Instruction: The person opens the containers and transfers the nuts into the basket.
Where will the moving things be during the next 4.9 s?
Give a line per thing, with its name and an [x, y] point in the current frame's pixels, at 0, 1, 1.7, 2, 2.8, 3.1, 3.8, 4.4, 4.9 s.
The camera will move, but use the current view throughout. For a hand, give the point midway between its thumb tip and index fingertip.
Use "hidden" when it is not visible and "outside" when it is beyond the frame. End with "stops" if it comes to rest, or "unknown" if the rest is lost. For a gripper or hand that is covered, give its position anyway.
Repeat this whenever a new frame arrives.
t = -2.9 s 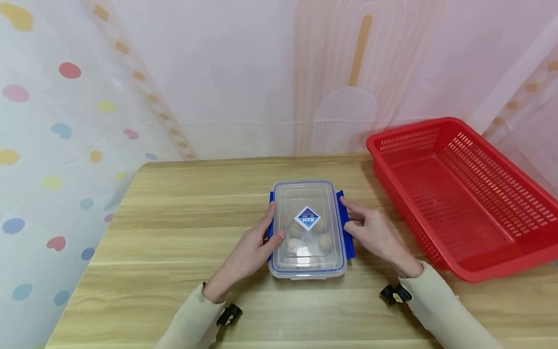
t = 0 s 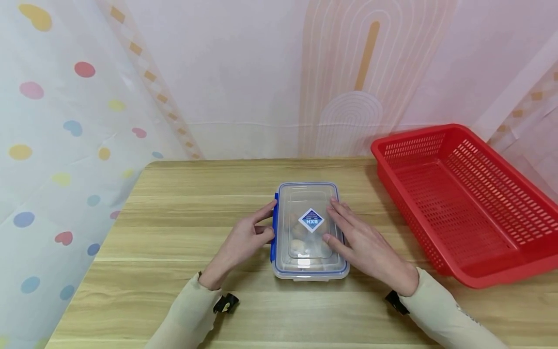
right hand: [313, 222] [313, 222] [313, 222] [313, 222] [314, 219] [315, 220] [326, 217] stops

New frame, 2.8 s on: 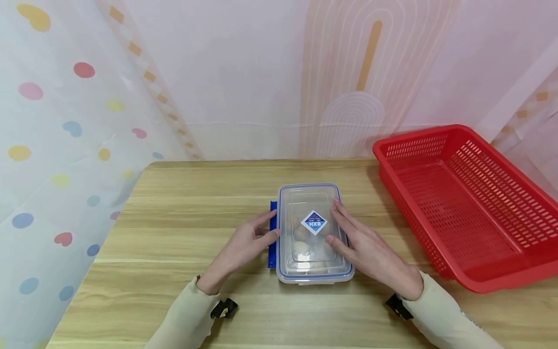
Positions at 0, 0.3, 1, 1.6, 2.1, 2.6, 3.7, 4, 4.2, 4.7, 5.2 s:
clear plastic lid with blue seal: [314, 231] [314, 230] [314, 230] [313, 231] [314, 229] [314, 226] [316, 204] [316, 197] [316, 194] [321, 200] [321, 208]
left hand: [266, 220] [267, 220] [267, 222] [267, 226] [267, 225] [267, 224] [266, 206] [266, 204] [266, 204] [268, 210] [266, 209]
right hand: [316, 221] [316, 222] [327, 219] [328, 223] [329, 222] [330, 222] [339, 203] [342, 199] [341, 200] [342, 207] [342, 206]

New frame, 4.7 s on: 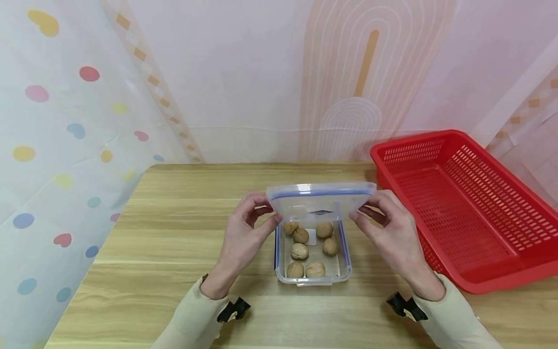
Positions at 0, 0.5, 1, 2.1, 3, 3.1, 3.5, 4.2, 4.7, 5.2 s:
clear plastic lid with blue seal: [320, 202] [320, 210] [314, 207] [298, 208] [267, 215] [262, 216] [246, 220] [216, 226] [204, 233] [204, 238]
left hand: [267, 211] [265, 210] [258, 205] [246, 208] [215, 211] [210, 212] [195, 215] [169, 220] [160, 224] [159, 228]
right hand: [340, 208] [341, 208] [337, 208] [326, 203] [291, 214] [287, 215] [268, 220] [235, 229] [221, 236] [220, 242]

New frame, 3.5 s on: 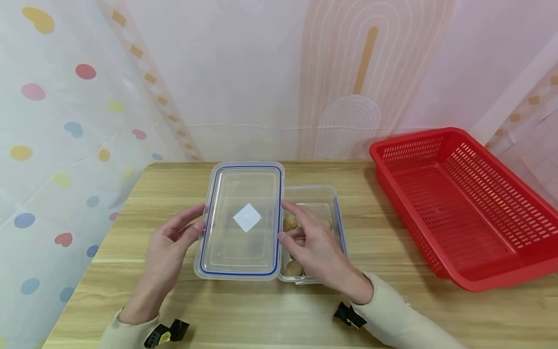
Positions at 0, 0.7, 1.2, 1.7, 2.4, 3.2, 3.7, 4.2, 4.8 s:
clear plastic lid with blue seal: [243, 219] [213, 225] [202, 231] [202, 237] [208, 242] [212, 244] stops
left hand: [193, 214] [167, 219] [158, 223] [158, 227] [167, 232] [173, 232] [176, 220] [180, 217] [200, 219]
right hand: [266, 219] [233, 228] [219, 235] [219, 240] [225, 243] [221, 252] [218, 256] [223, 262] [250, 262]

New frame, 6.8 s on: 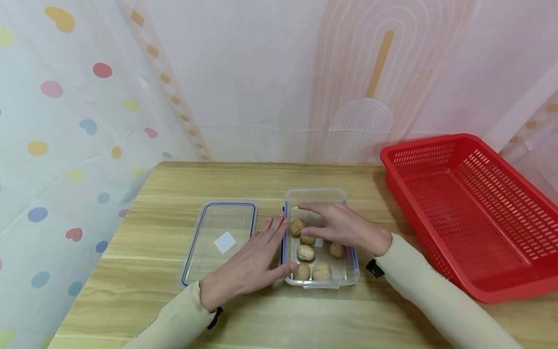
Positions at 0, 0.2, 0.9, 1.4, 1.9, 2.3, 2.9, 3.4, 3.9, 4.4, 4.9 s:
walnut: [297, 227] [297, 227] [297, 227] [297, 227] [299, 227] [303, 225] [311, 231] [316, 237] [344, 233] [375, 228] [415, 224]
right hand: [286, 218] [285, 217] [281, 220] [280, 225] [282, 223] [287, 222] [297, 228] [305, 234] [332, 231] [362, 226] [401, 224]

